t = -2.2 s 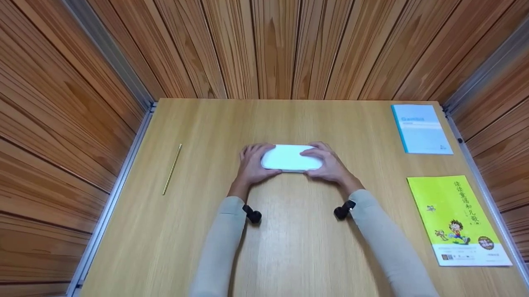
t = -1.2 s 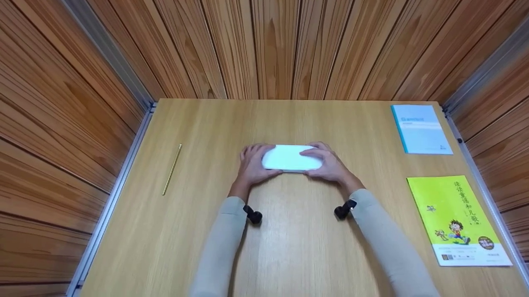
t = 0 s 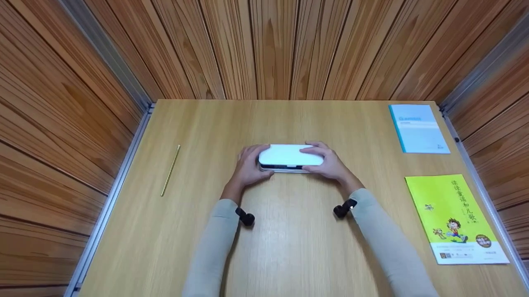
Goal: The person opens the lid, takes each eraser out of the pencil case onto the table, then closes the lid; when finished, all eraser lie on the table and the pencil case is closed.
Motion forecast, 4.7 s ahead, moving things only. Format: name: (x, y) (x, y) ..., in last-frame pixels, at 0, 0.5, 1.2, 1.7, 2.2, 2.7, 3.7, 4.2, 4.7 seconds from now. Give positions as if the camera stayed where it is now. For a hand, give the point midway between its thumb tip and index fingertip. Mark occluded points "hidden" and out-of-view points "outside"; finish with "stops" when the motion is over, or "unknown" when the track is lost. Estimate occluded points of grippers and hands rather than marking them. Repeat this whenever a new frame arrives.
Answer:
right hand: (305, 160) (307, 153) (309, 145) (309, 138) (310, 136) (318, 135) (330, 152) (326, 156) (319, 154)

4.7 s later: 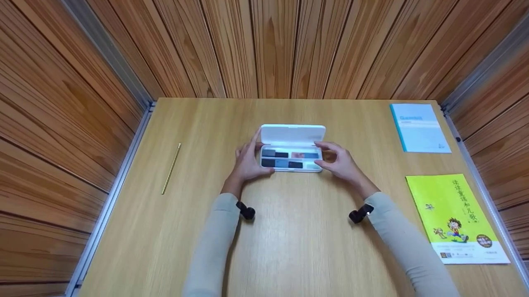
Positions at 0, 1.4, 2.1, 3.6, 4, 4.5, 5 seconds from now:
blue eraser: (312, 156) (312, 156) (312, 155) (314, 154) (316, 151) (319, 148) (338, 144)
right hand: (319, 153) (315, 156) (312, 155) (313, 156) (317, 151) (320, 148) (340, 144)

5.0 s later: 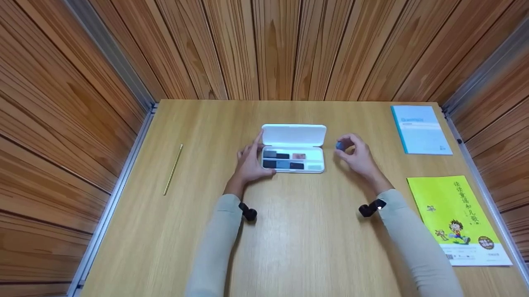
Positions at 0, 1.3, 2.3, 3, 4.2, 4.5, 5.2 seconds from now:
blue eraser: (340, 146) (364, 150) hidden (365, 151) stops
right hand: (341, 145) (369, 148) (342, 152) (316, 154) (300, 156) stops

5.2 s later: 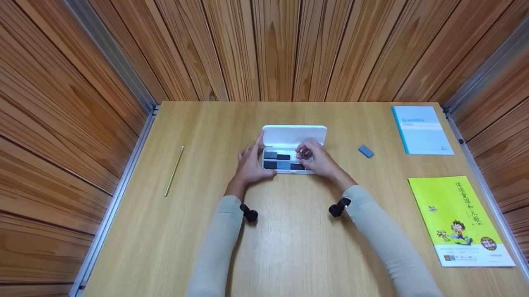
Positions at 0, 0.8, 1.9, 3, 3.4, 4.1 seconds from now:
pink patterned eraser: (301, 154) (303, 150) (361, 146) (376, 149) stops
right hand: (302, 157) (304, 152) (363, 145) (380, 146) (379, 146) (350, 151)

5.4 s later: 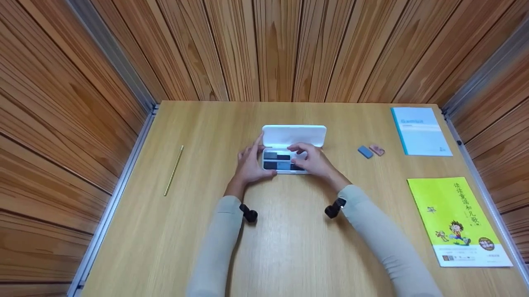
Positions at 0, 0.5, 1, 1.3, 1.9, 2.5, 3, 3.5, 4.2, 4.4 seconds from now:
black eraser: (283, 157) (283, 157) (283, 157) (284, 156) (286, 156) (288, 155) (289, 151) (302, 152) (330, 150) (338, 150)
right hand: (294, 155) (288, 155) (284, 157) (283, 158) (283, 159) (289, 157) (290, 153) (302, 154) (330, 151) (338, 151)

